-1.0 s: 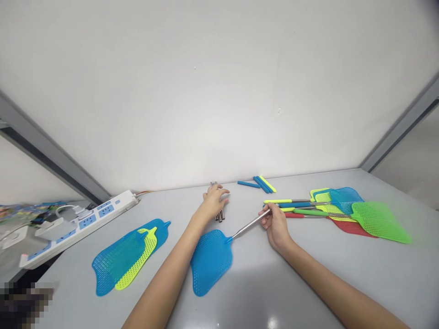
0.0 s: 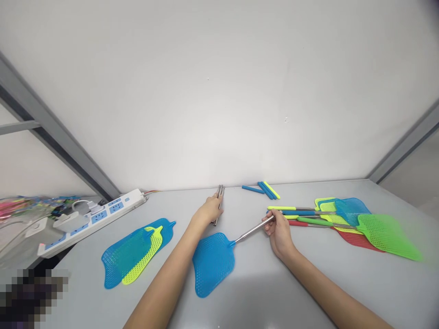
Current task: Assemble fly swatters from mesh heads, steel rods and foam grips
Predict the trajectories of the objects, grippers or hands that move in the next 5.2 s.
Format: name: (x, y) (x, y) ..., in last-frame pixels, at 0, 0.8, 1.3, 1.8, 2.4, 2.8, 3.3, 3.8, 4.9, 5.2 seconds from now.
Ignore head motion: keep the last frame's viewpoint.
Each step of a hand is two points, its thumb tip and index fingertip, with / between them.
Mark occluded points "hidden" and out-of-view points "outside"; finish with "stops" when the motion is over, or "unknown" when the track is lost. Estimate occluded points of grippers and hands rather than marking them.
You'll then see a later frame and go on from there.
blue mesh swatter head: (213, 262) (215, 260) (214, 260) (214, 255) (216, 258) (213, 263) (217, 269) (218, 270) (214, 258) (214, 260)
steel rod: (254, 229) (256, 230) (257, 230) (258, 227) (263, 227) (265, 235) (272, 242) (274, 244) (269, 233) (269, 236)
steel rod: (219, 205) (222, 202) (221, 203) (222, 204) (231, 205) stops
left hand: (221, 211)/(223, 197) (224, 206)/(224, 202) (225, 204)/(224, 202) (223, 204)/(223, 191) (214, 244)/(223, 241) (215, 248)/(221, 245) (221, 253)/(223, 249) (223, 254)/(224, 249) (212, 244)/(219, 243) (210, 243)/(217, 242)
right hand: (273, 210)/(270, 217) (275, 210)/(271, 215) (275, 211)/(272, 216) (278, 211)/(275, 216) (283, 210)/(280, 219) (273, 215)/(273, 231) (279, 221)/(279, 237) (280, 224)/(280, 241) (283, 210)/(288, 226) (284, 212)/(291, 232)

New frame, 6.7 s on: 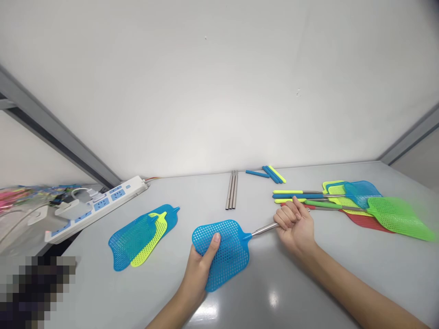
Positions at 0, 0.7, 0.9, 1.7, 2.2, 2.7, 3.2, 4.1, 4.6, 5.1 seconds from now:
steel rod: (277, 225) (277, 220) (276, 220) (274, 218) (275, 218) (274, 219) (273, 218) (268, 221) stops
left hand: (220, 234)/(222, 229) (220, 231)/(223, 224) (220, 230)/(223, 224) (220, 232)/(224, 227) (222, 235)/(223, 226) (222, 235)/(226, 227) (215, 233)/(224, 226) (210, 228)/(226, 227) (204, 225)/(224, 228) (206, 226)/(227, 229)
right hand: (299, 197)/(300, 219) (294, 195)/(298, 213) (290, 195)/(295, 212) (287, 197)/(292, 210) (286, 196)/(291, 209) (286, 197)/(292, 208) (284, 197)/(290, 208) (279, 201)/(285, 209) stops

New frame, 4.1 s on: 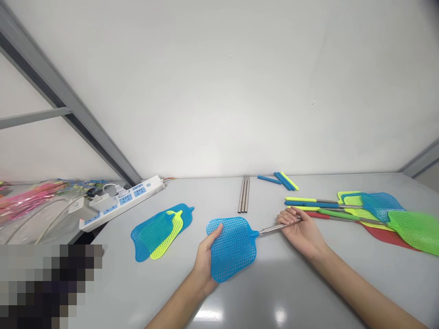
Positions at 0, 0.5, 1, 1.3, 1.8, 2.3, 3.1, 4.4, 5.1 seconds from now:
blue mesh swatter head: (231, 248) (232, 252) (233, 255) (232, 254) (232, 253) (231, 254) (236, 257) (229, 246) (224, 246)
steel rod: (281, 226) (280, 226) (281, 227) (280, 227) (279, 226) (278, 228) (281, 228) (281, 216) (277, 217)
left hand: (225, 227)/(239, 227) (220, 224)/(238, 228) (221, 225)/(241, 229) (221, 225)/(243, 227) (220, 226)/(242, 226) (220, 227)/(239, 228) (223, 234)/(246, 234) (219, 223)/(233, 222) (216, 221)/(228, 222)
right hand: (292, 207)/(299, 215) (290, 206)/(297, 212) (291, 205)/(297, 212) (290, 205)/(295, 212) (288, 206)/(293, 211) (287, 206)/(291, 211) (289, 206)/(293, 211) (310, 195)/(295, 197) (303, 199)/(294, 206)

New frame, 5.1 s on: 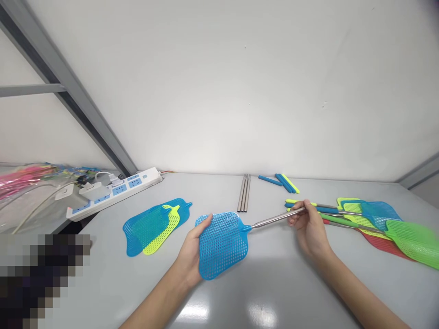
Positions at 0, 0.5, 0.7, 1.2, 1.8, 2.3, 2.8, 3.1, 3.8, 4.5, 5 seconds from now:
blue mesh swatter head: (223, 244) (223, 242) (222, 241) (223, 246) (218, 239) stops
steel rod: (279, 218) (278, 215) (278, 213) (286, 217) (276, 205) (276, 207) (275, 207) (275, 208) stops
blue foam grip: (270, 180) (270, 180) (270, 180) (270, 179) (274, 186) (298, 193) (319, 192) (319, 194) (318, 197) (319, 201) (316, 198)
left hand: (216, 218)/(229, 220) (215, 218)/(229, 218) (214, 217)/(228, 217) (215, 220)/(228, 219) (209, 215)/(218, 213) (210, 215)/(218, 213) (208, 214)/(215, 213) stops
right hand: (307, 201)/(297, 208) (308, 200)/(297, 203) (304, 198)/(297, 196) (276, 175)/(276, 174) (282, 182)/(278, 182) (314, 196)/(307, 193) (332, 194)/(327, 192) (333, 195)/(327, 193) (334, 194)/(324, 195) (331, 195)/(322, 196) (331, 195)/(321, 197)

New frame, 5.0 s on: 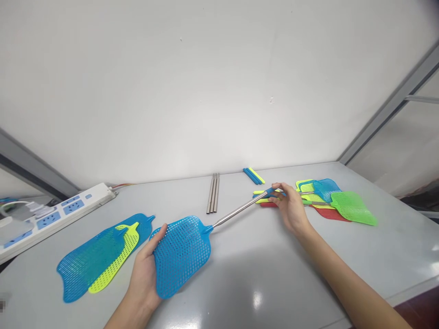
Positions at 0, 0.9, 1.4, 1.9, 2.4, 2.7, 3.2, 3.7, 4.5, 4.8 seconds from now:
blue mesh swatter head: (182, 255) (184, 256) (184, 255) (184, 255) (184, 257) (187, 262) (185, 261) (185, 261) (187, 261) (193, 261)
steel rod: (240, 209) (241, 211) (241, 211) (241, 210) (242, 212) (250, 223) stops
blue foam grip: (272, 190) (273, 189) (267, 193) (258, 199) (261, 200) (271, 212) stops
left hand: (173, 231)/(178, 229) (174, 232)/(179, 229) (174, 233)/(180, 229) (174, 232)/(180, 228) (174, 232)/(181, 229) (178, 234)/(185, 232) (179, 233)/(184, 231) (178, 233)/(184, 231) (180, 233)/(187, 232) (185, 233)/(191, 229)
right hand: (284, 184)/(277, 188) (285, 185)/(275, 190) (278, 187)/(270, 193) (271, 193)/(262, 191) (289, 182)/(285, 178) (286, 181)/(277, 183) (278, 185)/(270, 188) (276, 185)/(267, 188) (281, 186)/(281, 181) (278, 190)/(279, 185)

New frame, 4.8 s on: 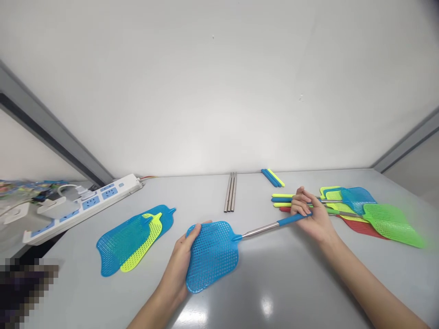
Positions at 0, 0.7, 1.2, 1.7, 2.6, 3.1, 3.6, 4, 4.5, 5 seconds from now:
blue mesh swatter head: (213, 255) (222, 267) (222, 262) (222, 258) (216, 258) (211, 259) (213, 260) (213, 256) (211, 257) (209, 257)
blue foam grip: (294, 218) (297, 219) (295, 219) (295, 220) (292, 221) (292, 223) (294, 223) (295, 222) (288, 224) (286, 225)
left hand: (206, 227)/(211, 224) (210, 236)/(216, 242) (212, 234)/(213, 239) (210, 234)/(212, 240) (205, 235)/(208, 238) (203, 231)/(207, 235) (201, 230)/(210, 234) (211, 233)/(219, 233) (215, 238)/(221, 237) (215, 238)/(221, 237)
right hand: (303, 193)/(304, 188) (301, 194)/(302, 189) (301, 194)/(302, 189) (301, 194)/(302, 190) (299, 196)/(303, 195) (296, 200)/(301, 199) (296, 203)/(303, 201) (298, 202)/(305, 200) (295, 205)/(306, 205) (297, 202)/(305, 206)

